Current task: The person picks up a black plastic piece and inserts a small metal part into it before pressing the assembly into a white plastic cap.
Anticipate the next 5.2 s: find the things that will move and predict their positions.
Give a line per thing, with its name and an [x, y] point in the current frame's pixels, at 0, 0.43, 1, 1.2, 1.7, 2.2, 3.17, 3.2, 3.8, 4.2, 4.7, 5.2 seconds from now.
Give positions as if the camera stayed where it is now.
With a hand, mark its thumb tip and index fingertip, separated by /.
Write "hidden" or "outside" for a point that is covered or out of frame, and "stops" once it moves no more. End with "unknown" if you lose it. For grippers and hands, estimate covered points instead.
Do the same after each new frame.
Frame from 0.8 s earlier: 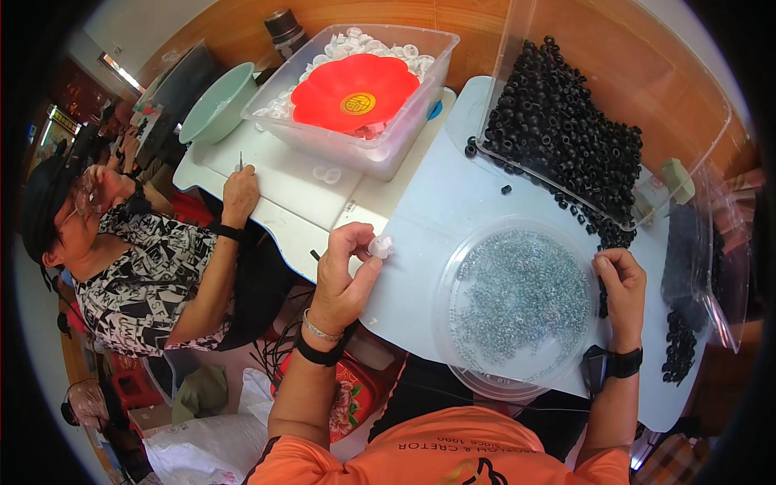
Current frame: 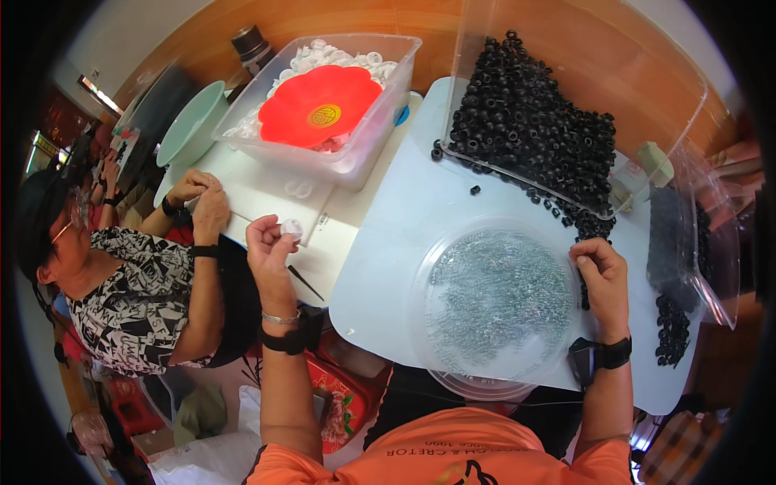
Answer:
left hand: [287, 236]/[278, 219] [270, 226]/[270, 218] [263, 240]/[266, 232] [257, 249]/[260, 241] [269, 281]/[275, 274] [269, 283]/[276, 275] [440, 368]/[441, 340] [441, 370]/[442, 340] [446, 376]/[449, 343] [441, 385]/[445, 353] [444, 389]/[449, 355] [424, 362]/[433, 335]
right hand: [579, 257]/[574, 252] [580, 257]/[574, 254] [580, 256]/[575, 252] [580, 253]/[575, 249] [579, 255]/[576, 252] [580, 254]/[576, 251] [588, 247]/[585, 242] [588, 247]/[585, 242] [590, 245]/[586, 238] [604, 234]/[598, 222] [480, 200]/[475, 193] [598, 231]/[595, 220]

